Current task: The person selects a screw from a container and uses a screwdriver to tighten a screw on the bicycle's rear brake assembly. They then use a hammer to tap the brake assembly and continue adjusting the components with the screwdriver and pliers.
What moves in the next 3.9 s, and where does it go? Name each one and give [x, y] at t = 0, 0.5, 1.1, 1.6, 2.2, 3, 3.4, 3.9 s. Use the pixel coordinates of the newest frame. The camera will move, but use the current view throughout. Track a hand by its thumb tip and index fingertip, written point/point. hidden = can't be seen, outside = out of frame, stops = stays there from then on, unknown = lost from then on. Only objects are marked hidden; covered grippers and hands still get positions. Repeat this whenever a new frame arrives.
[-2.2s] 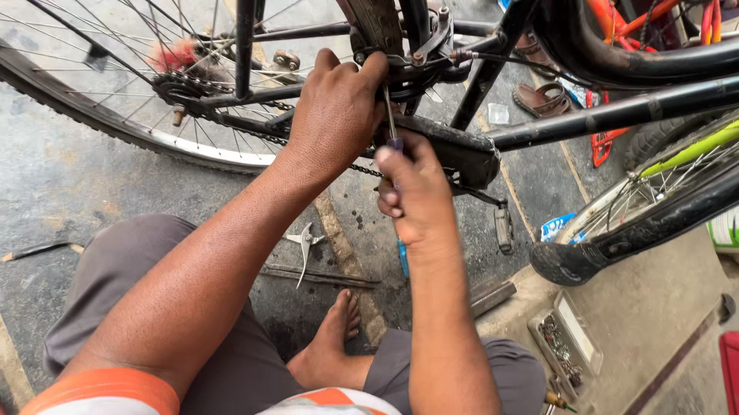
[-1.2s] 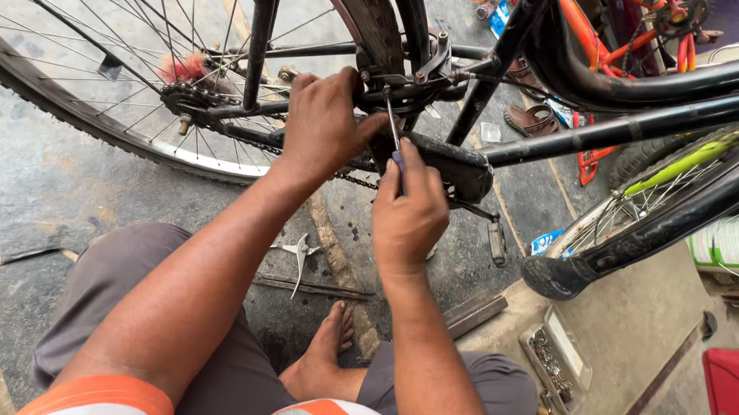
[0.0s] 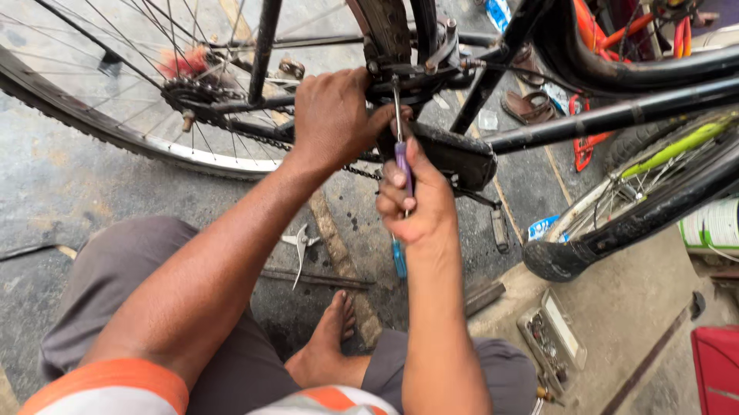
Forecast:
purple-handled screwdriver: [401, 144] [401, 138] [399, 123] [401, 147] [398, 118] [401, 167] [380, 261] [372, 257]
left hand: [408, 113]/[360, 101] [407, 111]/[367, 98] [409, 103]/[371, 91] [406, 111]/[365, 100] [406, 105]/[369, 100] [396, 117]/[361, 95] [387, 114]/[363, 82] [376, 123]/[355, 77]
right hand: [407, 143]/[401, 128] [398, 150]/[407, 127] [389, 150]/[402, 118] [410, 143]/[405, 122] [391, 153]/[405, 121] [390, 186]/[399, 172] [332, 235]/[339, 220] [429, 149]/[414, 145]

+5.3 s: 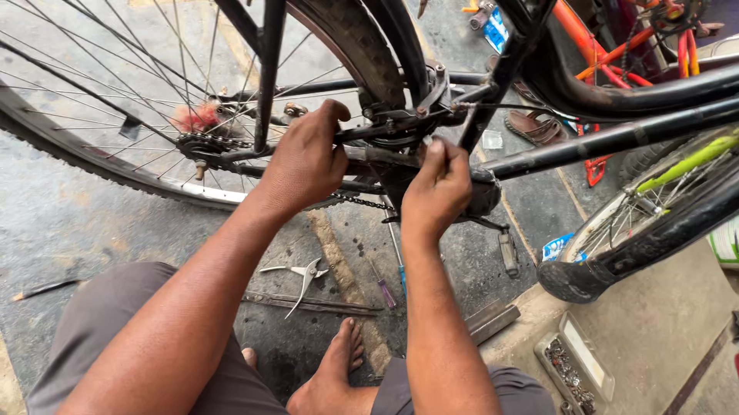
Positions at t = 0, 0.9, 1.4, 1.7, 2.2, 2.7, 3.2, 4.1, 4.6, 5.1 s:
black bicycle: [450, 121] [484, 110] [504, 112] [499, 113] [478, 110] [472, 107] [473, 104] [478, 101] [476, 105] [464, 105]
left hand: [338, 146]/[342, 116] [397, 174]/[357, 133] [393, 177]/[356, 137] [393, 178]/[357, 132] [359, 147]/[353, 116] [357, 95]/[358, 101] [366, 99]/[371, 95] [372, 94]/[382, 87] [363, 87]/[371, 83] unknown
right hand: [431, 147]/[428, 145] [505, 92]/[494, 90] [479, 47]/[467, 49] [480, 50]/[469, 54] [458, 137]/[460, 144] [411, 148]/[424, 152] [410, 145]/[419, 149] [383, 155]/[405, 152] [404, 175]/[414, 178] [406, 265]/[416, 248]

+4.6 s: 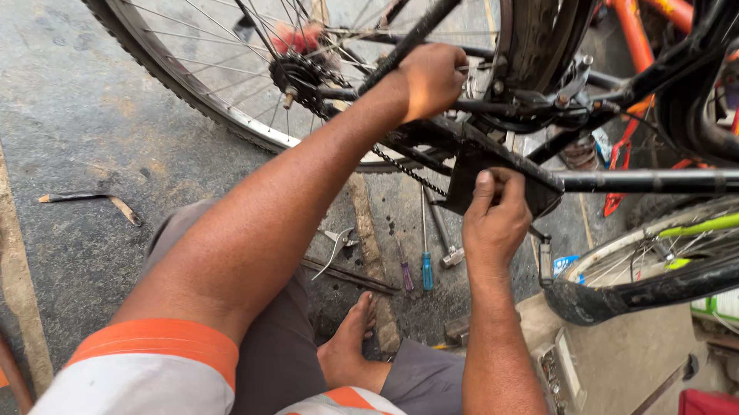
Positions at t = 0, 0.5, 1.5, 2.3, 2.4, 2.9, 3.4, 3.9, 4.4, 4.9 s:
steel hammer: [442, 231] [442, 236] [351, 291] [357, 224] [370, 225] [399, 142] [401, 161] [378, 139] [389, 144] [332, 241]
black bicycle: [560, 118] [557, 116] [549, 110] [550, 128] [546, 125] [538, 129] [535, 132] [534, 127] [531, 121] [530, 118]
right hand: [484, 172]/[488, 176] [430, 254]/[442, 240] [411, 247]/[407, 230] [485, 158]/[490, 154] [482, 155]/[490, 153] [471, 149]/[477, 159] [466, 158]/[475, 165] [463, 148]/[476, 154] [460, 141]/[471, 145] [462, 140]/[473, 146]

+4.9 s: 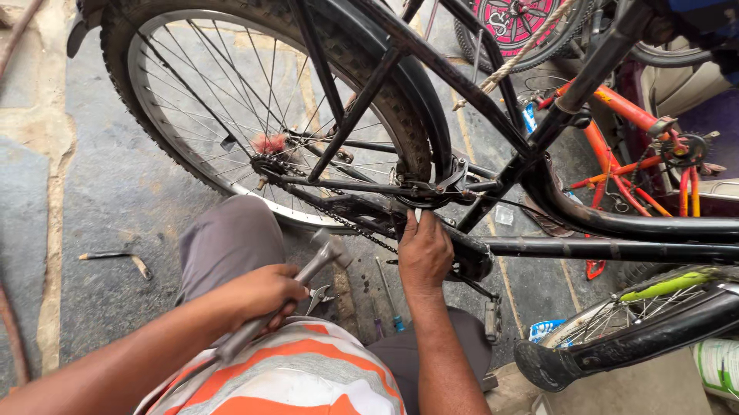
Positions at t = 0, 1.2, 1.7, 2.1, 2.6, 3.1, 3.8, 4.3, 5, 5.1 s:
steel hammer: [289, 290] [291, 268] [291, 268] [291, 268] [293, 294] [293, 295] [331, 214] [327, 209] [337, 214] [328, 210]
left hand: [309, 290]/[311, 289] [387, 149]/[355, 104] [391, 137]/[369, 119] [383, 139]/[352, 99] [304, 295]/[301, 288] [309, 304]/[299, 309] [348, 200]/[349, 208] [347, 196]/[345, 207] [355, 202]/[352, 213] [350, 202]/[346, 212]
right hand: [410, 213]/[421, 217] [449, 220]/[451, 224] [441, 220]/[445, 221] [427, 222]/[433, 225] [429, 225]/[436, 226] [433, 227]/[439, 228] [427, 222]/[432, 226] [417, 223]/[426, 224] [437, 224]/[441, 227] [436, 223]/[439, 228]

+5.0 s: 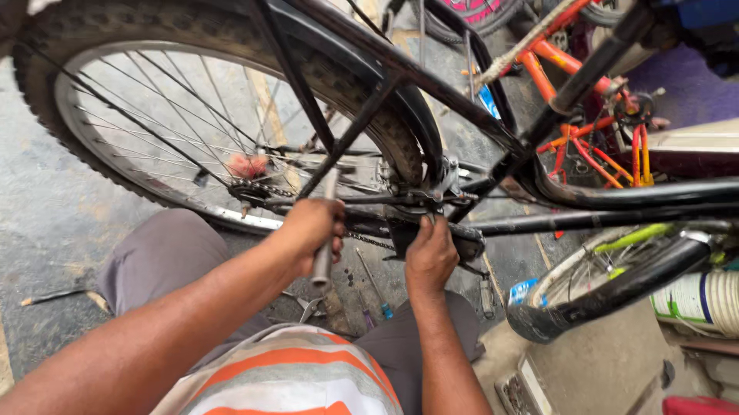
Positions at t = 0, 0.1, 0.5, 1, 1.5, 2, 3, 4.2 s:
steel hammer: [327, 222] [317, 220] [326, 222] [322, 224] [335, 229] [330, 228] [345, 235] [303, 257]
black bicycle: [450, 202] [450, 201] [450, 200] [454, 199] [461, 198] [462, 199] [464, 202] [474, 200]
left hand: [343, 206]/[341, 218] [337, 207]/[335, 217] [341, 210]/[341, 218] [338, 212]/[337, 223] [352, 217]/[352, 225] [348, 212]/[349, 223] [354, 221]/[351, 225] [319, 274]/[321, 268]
right hand: [427, 217]/[431, 219] [426, 217]/[429, 220] [433, 215]/[430, 222] [448, 202]/[473, 190] [447, 209]/[484, 197] [440, 220]/[482, 196] [439, 229]/[481, 200] [450, 232]/[464, 220]

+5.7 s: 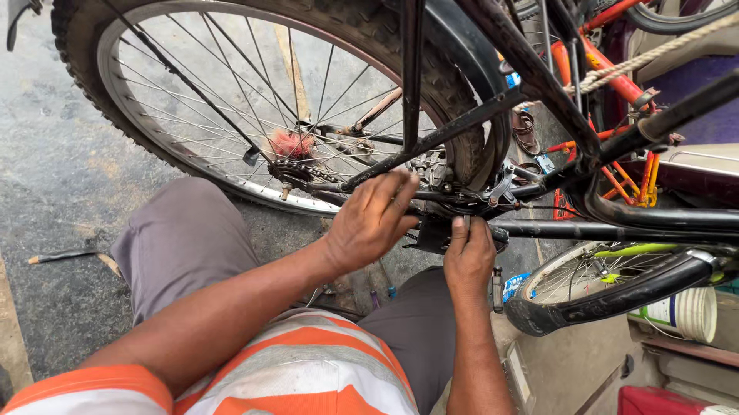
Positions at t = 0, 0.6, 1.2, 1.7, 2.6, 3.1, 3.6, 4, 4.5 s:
black bicycle: [500, 205] [500, 193] [513, 193] [519, 190] [506, 190] [481, 183] [472, 181] [464, 182] [470, 180]
left hand: [412, 232]/[412, 191] [398, 151]/[400, 118] [405, 159]/[413, 120] [415, 154]/[418, 116] [416, 190]/[406, 156] [421, 196]/[400, 170] [407, 194]/[380, 182] [397, 186]/[380, 175] [408, 204]/[383, 179]
right hand: [462, 218]/[464, 223] [462, 209]/[460, 215] [439, 203]/[447, 205] [436, 204]/[450, 203] [416, 205]/[428, 192] [430, 214]/[422, 201] [480, 189]/[497, 161] [473, 185]/[483, 163] [525, 161]/[500, 142]

